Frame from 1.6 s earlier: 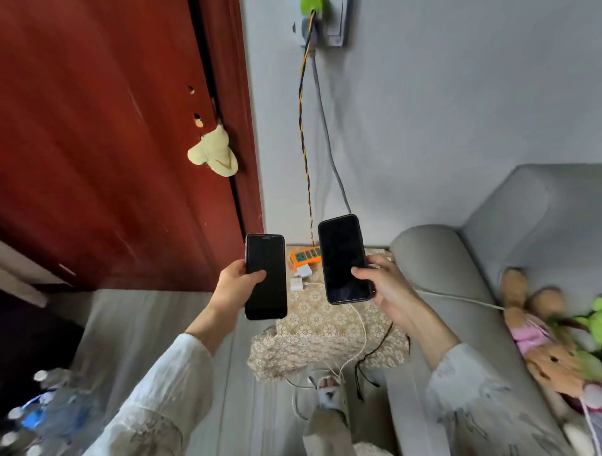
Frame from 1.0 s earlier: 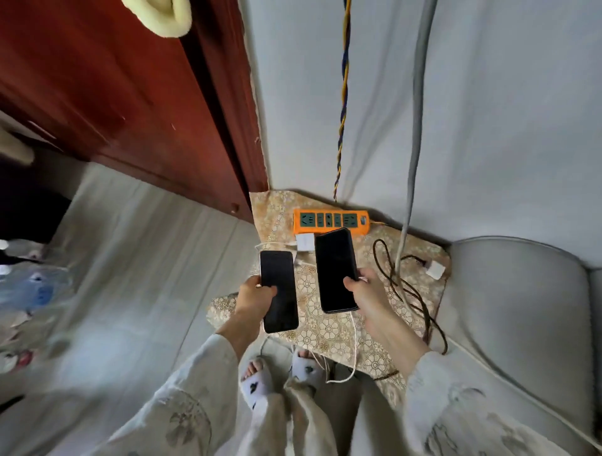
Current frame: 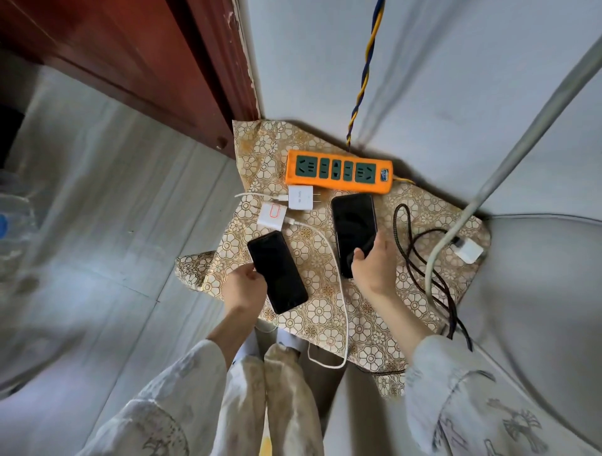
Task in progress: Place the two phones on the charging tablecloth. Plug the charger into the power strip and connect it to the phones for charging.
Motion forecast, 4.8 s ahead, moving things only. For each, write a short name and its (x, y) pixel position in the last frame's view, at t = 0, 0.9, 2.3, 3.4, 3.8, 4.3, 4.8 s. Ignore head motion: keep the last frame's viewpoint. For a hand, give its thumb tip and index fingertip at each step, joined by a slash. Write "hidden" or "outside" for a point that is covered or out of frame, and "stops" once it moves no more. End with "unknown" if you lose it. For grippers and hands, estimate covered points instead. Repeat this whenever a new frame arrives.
white charger with red mark: (272, 215) (286, 206) (316, 162) (312, 160) (309, 154) (312, 159) (312, 161)
white charging cable: (343, 362) (334, 340) (334, 327) (341, 321) (338, 317) (348, 323) (346, 315)
left hand: (252, 276)/(260, 266) (286, 221)/(281, 188) (290, 183)/(289, 147) (293, 184)/(291, 148) (292, 177)/(290, 144) (290, 177)/(291, 144) (270, 219)/(278, 187)
right hand: (359, 247)/(382, 226) (303, 209)/(300, 207) (308, 168)/(322, 151) (301, 167)/(319, 160) (300, 162)/(316, 149) (302, 163)/(320, 132) (344, 200)/(342, 197)

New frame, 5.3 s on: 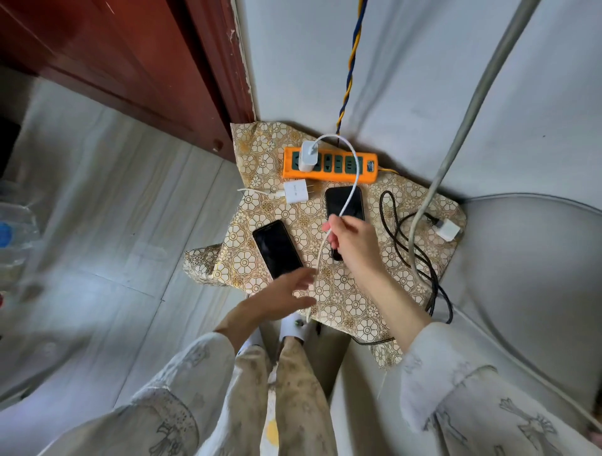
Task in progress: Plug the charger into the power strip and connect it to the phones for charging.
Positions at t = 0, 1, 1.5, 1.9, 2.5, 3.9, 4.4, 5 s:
white charging cable: (325, 240) (263, 223) (183, 213) (267, 242) (181, 212) (260, 269) (281, 292) (265, 285)
left hand: (314, 300)/(318, 274) (259, 269)/(268, 274) (148, 182)/(172, 187) (251, 294)/(263, 295) (116, 213)/(143, 217) (203, 296)/(203, 318) (213, 286)/(233, 294) (260, 324)/(271, 328)
right hand: (332, 217)/(321, 229) (279, 189)/(266, 187) (242, 294)/(234, 295) (266, 208)/(255, 206) (255, 269)/(249, 271) (304, 257)/(308, 268) (269, 277)/(258, 272) (277, 229)/(253, 250)

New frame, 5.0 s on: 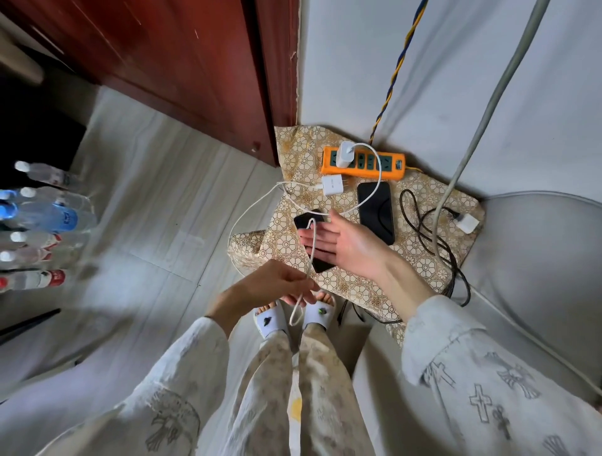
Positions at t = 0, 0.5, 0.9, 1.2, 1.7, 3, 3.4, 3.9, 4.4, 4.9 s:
smaller black phone: (314, 241) (314, 241) (314, 244) (292, 247) (263, 232) (263, 228) (290, 245) stops
white square charger: (332, 184) (332, 184) (332, 184) (332, 184) (332, 184) (332, 184) (332, 184) (325, 182) (317, 179) (384, 159)
white charging cable: (310, 259) (350, 242) (348, 247) (342, 250) (310, 254) (309, 281) (322, 211) stops
off-white charging cable: (249, 209) (249, 209) (249, 209) (249, 209) (249, 209) (249, 209) (249, 209) (249, 209) (283, 166) (301, 182)
left hand: (311, 283)/(319, 287) (287, 258)/(288, 252) (309, 246)/(305, 245) (288, 246)/(287, 246) (260, 233)/(265, 227) (263, 229)/(264, 227) (289, 246)/(276, 241) (280, 241)/(277, 236) (289, 181)/(273, 162) (295, 191)/(293, 190)
right hand: (325, 211)/(305, 228) (349, 244)/(340, 241) (341, 241)/(337, 241) (339, 249)/(332, 252) (300, 244)/(290, 253) (296, 256)/(299, 271) (331, 197)/(325, 192) (332, 187)/(328, 175) (312, 191)/(319, 166) (377, 173)/(391, 150)

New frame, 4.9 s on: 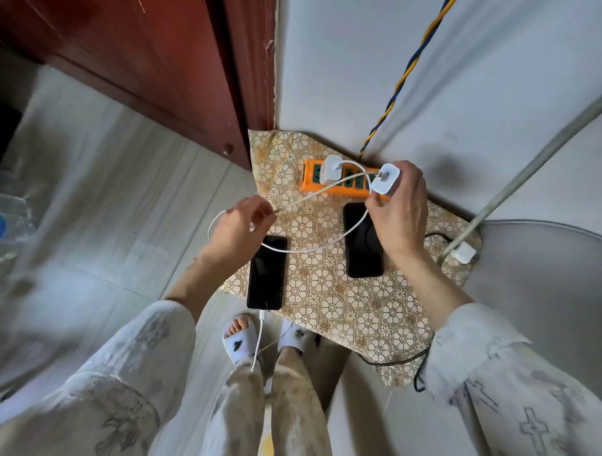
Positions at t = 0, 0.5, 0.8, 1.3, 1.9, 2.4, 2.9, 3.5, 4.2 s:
white square charger: (385, 180) (370, 174) (362, 177) (358, 175) stops
off-white charging cable: (280, 209) (313, 195) (296, 210) (288, 202) (309, 205) (288, 202) (255, 210) (222, 228) (154, 178)
left hand: (273, 215)/(270, 212) (312, 195)/(311, 193) (289, 215)/(289, 213) (281, 206)/(285, 205) (299, 210)/(300, 206) (256, 215)/(262, 214) (256, 228)/(256, 229) (235, 257)/(241, 252) (165, 192)/(188, 181)
right hand: (376, 195)/(394, 168) (366, 182)/(370, 159) (362, 187)/(363, 162) (357, 186)/(357, 161) (334, 202)/(332, 230) (329, 188)/(317, 194) (272, 179)/(258, 194) (240, 188)/(227, 198) (217, 245)/(208, 258)

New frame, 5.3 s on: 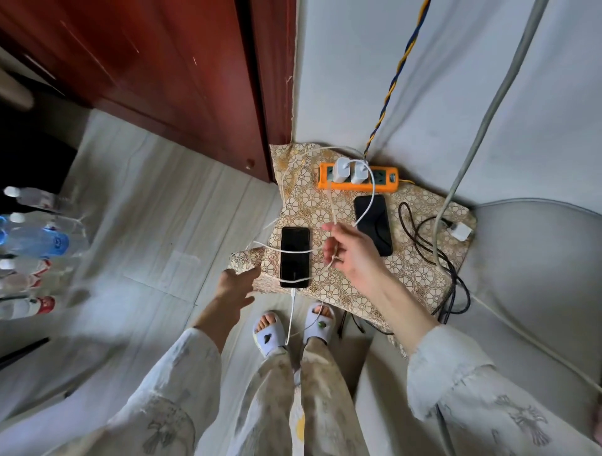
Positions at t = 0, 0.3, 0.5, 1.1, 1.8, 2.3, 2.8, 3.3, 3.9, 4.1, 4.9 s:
larger black phone: (373, 226) (373, 226) (373, 226) (373, 221) (381, 255) (382, 185) (371, 176) (370, 177) (362, 177) (360, 178) (354, 211)
off-white charging cable: (329, 263) (305, 255) (297, 252) (299, 280) (280, 258) (329, 202) (316, 204) (317, 207) (308, 198) (307, 199) hidden
left hand: (261, 267)/(251, 271) (292, 232)/(305, 236) (279, 220)/(293, 226) (306, 230)/(315, 227) (334, 263)/(338, 254) (330, 204)/(332, 199) (312, 201)/(314, 206) (313, 201)/(310, 210) (302, 195)/(299, 202) (304, 194)/(301, 203) (307, 236)/(302, 255)
right hand: (331, 231)/(320, 228) (306, 264)/(297, 266) (316, 264)/(308, 271) (352, 235)/(392, 216) (377, 233)/(364, 255) (375, 148)/(357, 180) (351, 143)/(341, 166) (352, 145)/(341, 167) (344, 142)/(331, 169) (343, 141)/(330, 170) (326, 188)/(330, 209)

